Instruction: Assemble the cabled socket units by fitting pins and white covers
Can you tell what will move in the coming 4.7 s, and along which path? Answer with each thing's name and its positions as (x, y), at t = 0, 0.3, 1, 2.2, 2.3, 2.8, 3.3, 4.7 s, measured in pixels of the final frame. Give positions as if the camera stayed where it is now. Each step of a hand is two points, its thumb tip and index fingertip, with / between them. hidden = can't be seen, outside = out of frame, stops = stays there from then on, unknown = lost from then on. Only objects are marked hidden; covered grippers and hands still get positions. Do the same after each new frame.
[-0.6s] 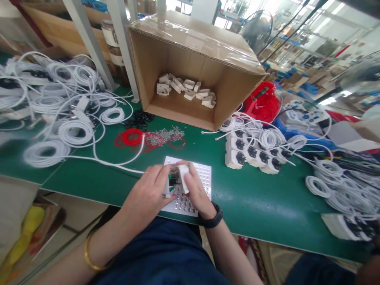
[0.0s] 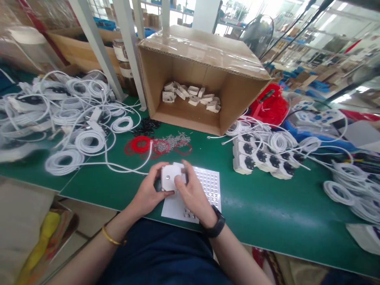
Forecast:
socket unit with white cable: (165, 181) (166, 182) (172, 176) (171, 181) (171, 181) (171, 182) (171, 187) (169, 190)
thin dark hand tool: hidden hidden hidden (194, 140) (185, 150) (181, 164) (179, 177) (201, 159)
left hand: (173, 189)/(169, 165) (173, 191)/(167, 165) (157, 163)/(161, 151) (143, 170)/(140, 171) (147, 177)/(145, 180) (157, 177)/(160, 178) (157, 185)/(161, 183) (177, 134)/(176, 131)
right hand: (171, 180)/(177, 163) (170, 185)/(171, 178) (183, 187)/(172, 179) (190, 146)/(186, 145) (183, 157)/(179, 160) (177, 169)/(175, 171) (182, 176)/(174, 178) (194, 164)/(191, 162)

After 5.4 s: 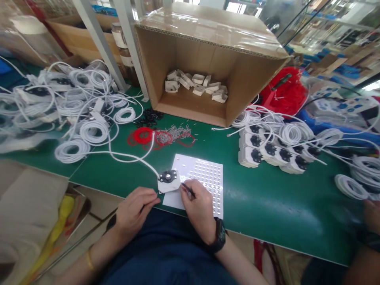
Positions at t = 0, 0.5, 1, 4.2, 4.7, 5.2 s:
thin dark hand tool: (188, 189) (186, 195) (183, 183) (273, 170) (259, 172) (202, 164)
left hand: (156, 199)/(157, 200) (163, 192)/(159, 195) (94, 168)/(91, 166) unknown
right hand: (186, 189)/(181, 191) (187, 193)/(177, 190) (177, 191)/(178, 167) (253, 160)/(253, 162) (237, 167)/(237, 166) (187, 162)/(184, 162)

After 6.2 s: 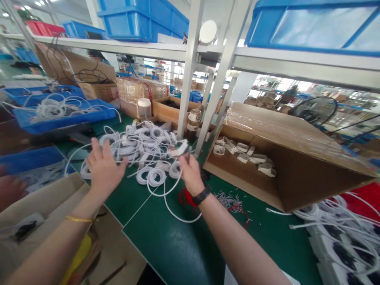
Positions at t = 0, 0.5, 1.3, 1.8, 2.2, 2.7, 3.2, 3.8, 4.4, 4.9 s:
thin dark hand tool: (189, 158) (219, 230) (222, 254) (232, 229) (238, 215) (267, 206) (304, 239) (286, 228) (209, 258) (227, 238)
socket unit with white cable: (179, 149) (181, 234) (211, 268) (211, 266) (210, 263) (211, 262) (210, 266) (210, 251) (204, 255) (207, 254)
left hand: (132, 156)/(113, 142) (182, 250)/(177, 206) (208, 283)/(206, 247) (207, 278)/(215, 246) (207, 276)/(214, 247) (208, 275)/(209, 234) (211, 281)/(208, 243) (213, 270)/(205, 229) (211, 269)/(209, 235) (211, 276)/(209, 238)
right hand: (181, 157)/(176, 158) (204, 226)/(191, 226) (213, 261)/(214, 252) (222, 272)/(209, 256) (239, 222)/(239, 222) (258, 211)/(257, 216) (292, 241)/(288, 237) (283, 232)/(281, 231) (210, 262)/(206, 263) (218, 242)/(218, 247)

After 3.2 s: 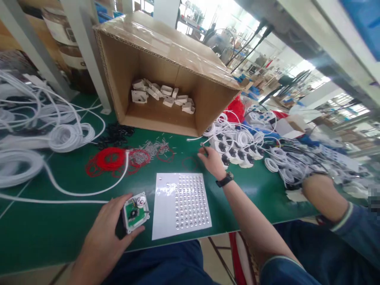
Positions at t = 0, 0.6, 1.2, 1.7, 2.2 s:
thin dark hand tool: (205, 150) (193, 149) (120, 215) (137, 187) (128, 183)
socket unit with white cable: (136, 212) (131, 203) (116, 216) (119, 213) (125, 209)
left hand: (139, 221)/(131, 196) (136, 215)/(122, 189) (129, 218)/(122, 193) (131, 223)/(123, 197) (131, 224)/(107, 192)
right hand: (199, 155)/(197, 153) (191, 152)/(190, 153) (122, 218)/(117, 222) (128, 196)/(128, 200) (123, 193)/(115, 192)

